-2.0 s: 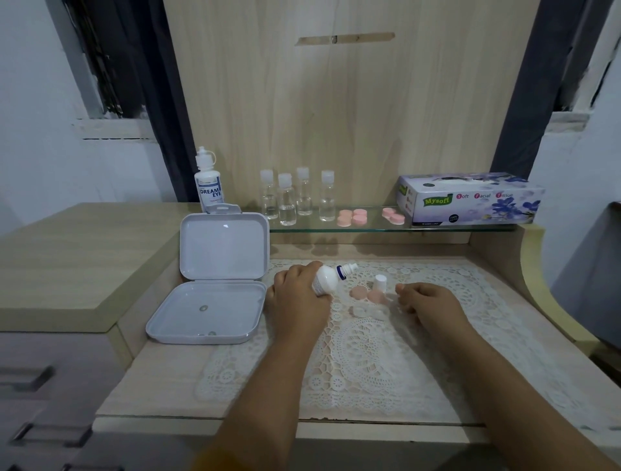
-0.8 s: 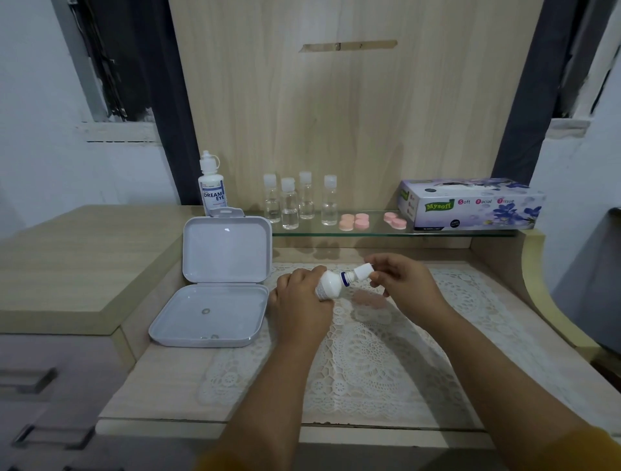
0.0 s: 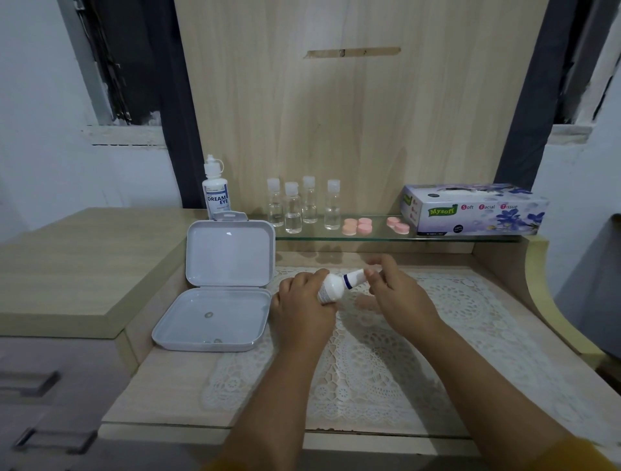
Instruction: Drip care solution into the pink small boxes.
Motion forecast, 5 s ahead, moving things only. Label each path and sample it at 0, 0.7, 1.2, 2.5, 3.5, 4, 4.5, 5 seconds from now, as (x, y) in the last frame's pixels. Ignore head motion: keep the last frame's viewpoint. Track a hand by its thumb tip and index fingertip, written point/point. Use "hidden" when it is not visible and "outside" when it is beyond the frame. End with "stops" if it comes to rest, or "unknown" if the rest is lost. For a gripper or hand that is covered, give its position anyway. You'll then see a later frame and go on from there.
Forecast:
white solution bottle: (331, 289) (334, 282) (322, 280) (320, 285) stops
white bottle cap: (357, 278) (355, 265) (321, 251) stops
translucent pale pink lid: (364, 302) (364, 302) (364, 302) hidden (361, 313) (365, 316) stops
left hand: (333, 298)/(325, 268) (347, 297)/(332, 266) (343, 291)/(320, 273) (344, 312)/(358, 300) (371, 308)/(371, 307) (375, 314)/(369, 313) (362, 316)/(380, 298) (378, 320)/(375, 290)
right hand: (367, 266)/(365, 268) (380, 258)/(372, 276) (381, 321)/(386, 308) (381, 319)/(384, 312) stops

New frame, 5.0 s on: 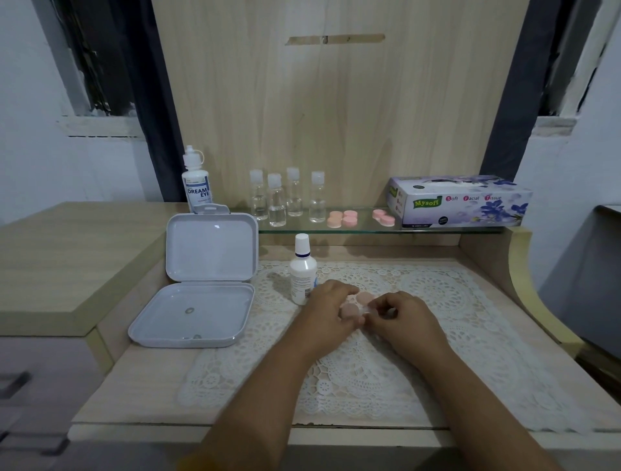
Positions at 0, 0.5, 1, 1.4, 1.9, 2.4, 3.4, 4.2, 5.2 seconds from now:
translucent pale pink lid: (365, 297) (365, 297) (365, 297) (365, 297) (368, 300) (378, 305) (364, 310) stops
left hand: (362, 312)/(359, 283) (354, 306)/(355, 287) (351, 304)/(354, 308) (355, 305)/(355, 296) (352, 302)/(352, 299) (353, 304)/(352, 302) (352, 303)/(354, 292) stops
right hand: (362, 312)/(368, 306) (363, 312)/(368, 306) (362, 309)/(366, 303) (363, 309)/(366, 303) (387, 302)/(371, 294) (383, 299)/(380, 292) (355, 311)/(360, 293) (357, 313)/(357, 291) (355, 309)/(360, 295)

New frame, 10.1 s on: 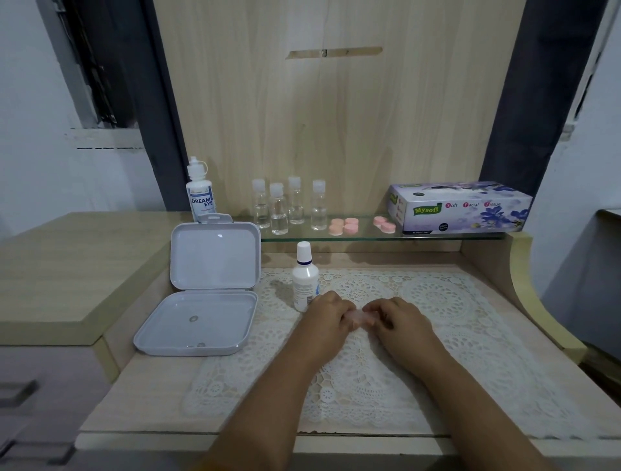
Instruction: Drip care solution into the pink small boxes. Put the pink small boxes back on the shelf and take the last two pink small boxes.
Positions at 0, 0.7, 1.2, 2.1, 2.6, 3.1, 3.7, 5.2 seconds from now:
clear lens case base: (360, 320) (359, 320) (361, 318) (380, 232) (365, 225) stops
translucent pale pink lid: (354, 317) (353, 317) (355, 315) (376, 226) (365, 219) stops
translucent pale pink lid: (368, 318) (366, 317) (369, 317) (383, 232) (366, 226) stops
white lens case base: (384, 227) (384, 227) (384, 227) hidden hidden hidden (383, 225) (360, 321)
pink lens case lid: (379, 219) (379, 219) (379, 219) (379, 219) (379, 219) (379, 219) (380, 220) (351, 314)
pink lens case lid: (388, 226) (388, 226) (388, 226) (388, 226) hidden hidden (387, 224) (369, 316)
left hand: (353, 309)/(357, 301) (353, 310)/(359, 307) (352, 311)/(357, 302) (331, 298)/(337, 311) (332, 295)/(335, 310) (333, 297)/(338, 308) (334, 295)/(339, 306) (345, 308)/(353, 290)
right hand: (368, 312)/(363, 304) (365, 310)/(362, 311) (367, 314)/(364, 303) (379, 229)/(388, 246) (363, 225)/(377, 237) (369, 219)/(375, 239) (386, 223)/(391, 231) (365, 323)/(362, 313)

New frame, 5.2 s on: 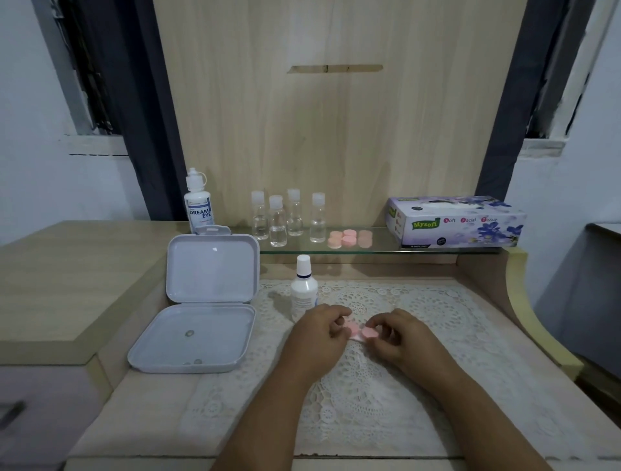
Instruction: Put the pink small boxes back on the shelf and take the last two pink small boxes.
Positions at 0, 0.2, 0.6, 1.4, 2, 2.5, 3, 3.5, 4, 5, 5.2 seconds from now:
pink lens case lid: (350, 328) (350, 329) (352, 332) (353, 333) (351, 333) (351, 333) (341, 318) (348, 323) (354, 319) stops
left hand: (345, 324)/(352, 305) (354, 328)/(357, 307) (356, 329)/(358, 314) (353, 331)/(359, 316) (353, 332)/(358, 320) (353, 332)/(355, 322) (336, 315)/(340, 305) (326, 317)/(341, 309) (345, 337)/(355, 335) (357, 336)/(354, 328) (356, 335)/(352, 326)

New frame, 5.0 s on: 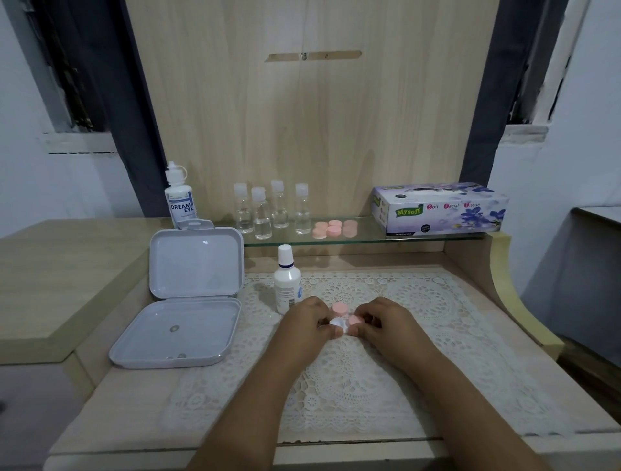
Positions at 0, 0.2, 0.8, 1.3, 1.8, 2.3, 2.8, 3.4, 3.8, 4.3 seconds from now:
white lens case base: (345, 325) (345, 325) (345, 325) (346, 325) (346, 325) (346, 324) (347, 326) (345, 324) (333, 323) (253, 298)
pink lens case lid: (354, 320) (355, 320) (355, 321) (355, 320) (356, 318) (365, 310) (363, 311) stops
left hand: (342, 324)/(340, 316) (341, 324)/(337, 315) (342, 323)/(340, 315) (342, 324)/(338, 316) (342, 324)/(338, 317) (342, 323)/(340, 319) (343, 325)/(341, 321) (339, 324)/(335, 320) (324, 325)/(325, 322) (243, 301)/(244, 299)
right hand: (345, 325)/(351, 318) (348, 322)/(346, 315) (350, 323)/(345, 310) (351, 322)/(350, 297) (356, 318)/(347, 294) (364, 307)/(363, 287) (363, 307)/(367, 291) (367, 305)/(363, 293) (364, 312)/(357, 313) (362, 315)/(355, 316)

